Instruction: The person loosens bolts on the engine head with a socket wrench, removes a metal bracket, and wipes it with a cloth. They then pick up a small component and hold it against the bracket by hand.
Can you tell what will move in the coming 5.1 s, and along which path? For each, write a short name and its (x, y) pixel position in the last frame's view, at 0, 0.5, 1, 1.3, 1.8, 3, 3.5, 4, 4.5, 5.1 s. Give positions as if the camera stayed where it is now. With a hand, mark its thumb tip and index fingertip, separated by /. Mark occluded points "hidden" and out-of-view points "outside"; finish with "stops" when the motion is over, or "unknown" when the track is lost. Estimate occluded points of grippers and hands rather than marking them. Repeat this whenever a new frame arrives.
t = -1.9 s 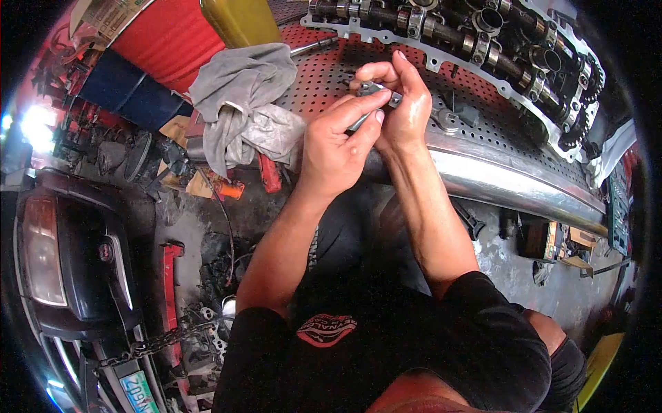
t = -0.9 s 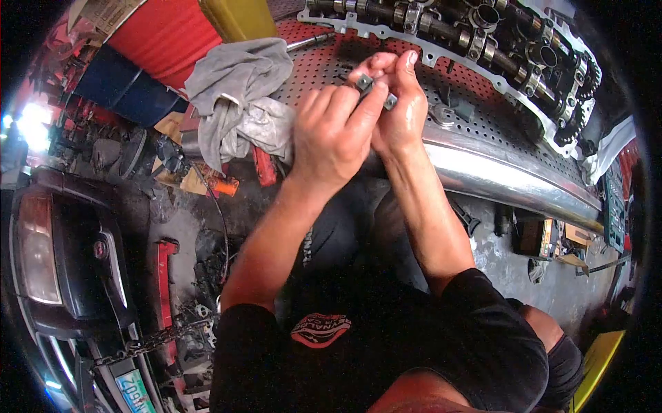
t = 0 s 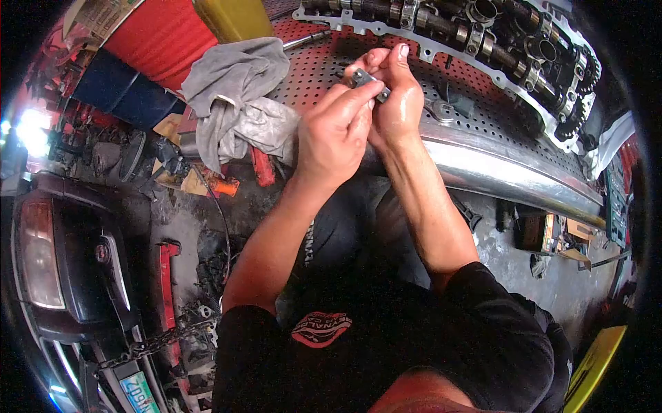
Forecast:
metal camshaft bearing cap: (371, 86) (371, 79) (372, 80) (374, 88) (370, 86) (368, 77) (371, 87) (368, 81) (399, 112) (389, 153)
small gray sandpaper piece: (364, 89) (365, 81) (358, 82) (359, 104) (361, 87) (337, 91) (363, 86) (359, 85) (305, 80) (353, 95)
left hand: (370, 111)/(381, 86) (363, 97)/(376, 78) (361, 97)/(376, 76) (372, 108)/(383, 88) (360, 99)/(373, 85) (337, 105)/(346, 82) (366, 103)/(378, 87) (359, 99)/(375, 82) (329, 109)/(313, 64) (361, 109)/(354, 71)
right hand: (409, 48)/(373, 63) (408, 45)/(374, 59) (408, 46)/(377, 59) (410, 49)/(381, 67) (402, 43)/(375, 62) (407, 47)/(377, 62) (402, 48)/(378, 68) (404, 46)/(377, 64) (424, 65)/(388, 72) (373, 100)/(352, 103)

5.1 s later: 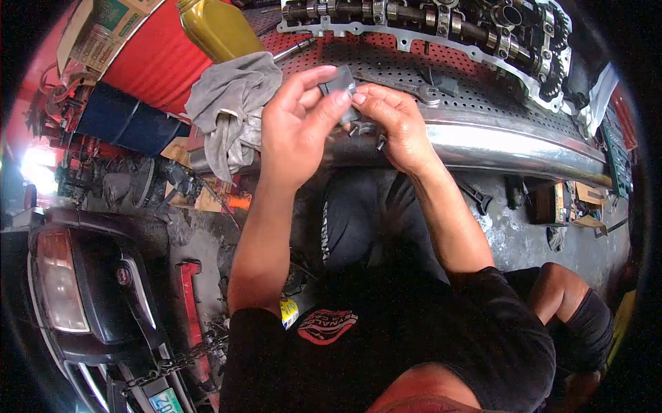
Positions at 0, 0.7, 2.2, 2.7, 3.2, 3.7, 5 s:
metal camshaft bearing cap: (381, 138) (362, 82) (358, 79) (366, 81) (371, 81) (370, 84) (361, 84)
small gray sandpaper piece: (339, 91) (336, 102) (347, 85) (351, 90) (365, 79) (364, 80) (355, 84)
left hand: (348, 102)/(336, 70) (350, 97)/(337, 82) (352, 94)/(360, 80) (370, 96)/(375, 79) (368, 96)/(379, 79) (366, 93)/(376, 77) (354, 97)/(362, 84)
right hand: (358, 93)/(340, 99) (379, 44)/(348, 54) (377, 46)/(360, 56) (382, 48)/(367, 59) (386, 47)/(373, 61) (385, 44)/(369, 60) (378, 47)/(362, 63)

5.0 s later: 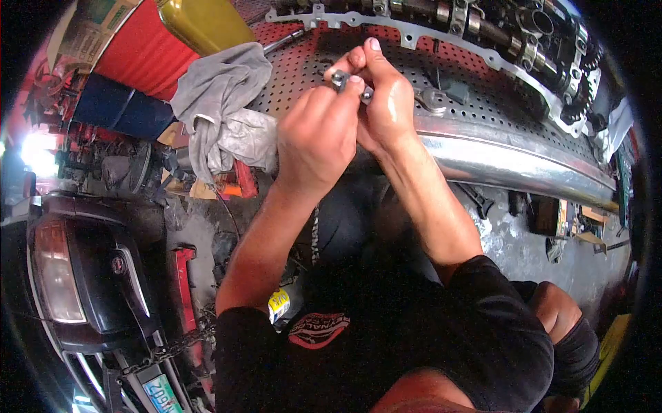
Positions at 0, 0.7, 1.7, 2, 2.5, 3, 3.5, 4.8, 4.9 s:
metal camshaft bearing cap: (353, 87) (360, 89) (348, 87) (350, 84) (349, 89) (354, 90) (345, 85) (340, 78) (340, 77)
small gray sandpaper piece: (344, 88) (336, 97) (332, 102) (330, 102) (330, 106) (343, 91) (335, 85) (294, 98) (317, 96)
left hand: (343, 103)/(353, 88) (338, 117)/(352, 94) (347, 109)/(352, 82) (345, 105)/(354, 89) (343, 106)/(354, 94) (347, 110)/(354, 94) (335, 115)/(341, 92) (308, 104)/(306, 82) (326, 109)/(327, 86)
right hand: (376, 42)/(355, 61) (381, 44)/(359, 64) (370, 41)/(352, 62) (371, 42)/(350, 60) (366, 41)/(350, 64) (369, 42)/(348, 65) (359, 39)/(343, 61) stops

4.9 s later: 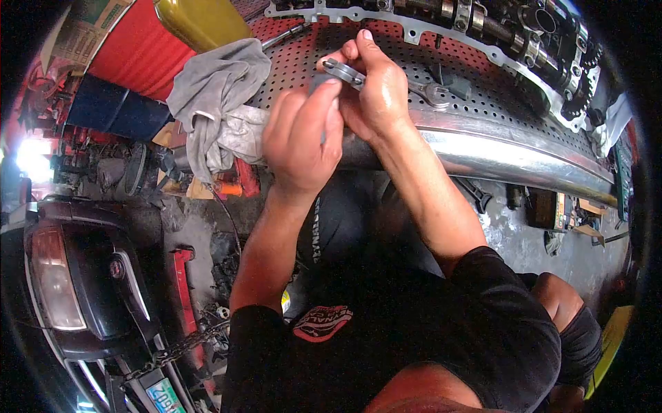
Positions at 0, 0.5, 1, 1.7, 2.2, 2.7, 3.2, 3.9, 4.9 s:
metal camshaft bearing cap: (344, 72) (351, 76) (354, 82) (351, 79) (346, 82) (344, 72) (350, 77) (347, 72) (342, 76)
small gray sandpaper piece: (323, 91) (340, 78) (282, 99) (303, 116) (334, 96) (329, 77) (330, 94) (337, 72) (326, 89)
left hand: (331, 104)/(334, 81) (347, 92)/(353, 77) (294, 112)/(309, 91) (305, 130)/(322, 108) (343, 117)/(348, 92) (320, 93)/(330, 74) (345, 101)/(355, 83) (341, 96)/(351, 78) (341, 98)/(350, 79)

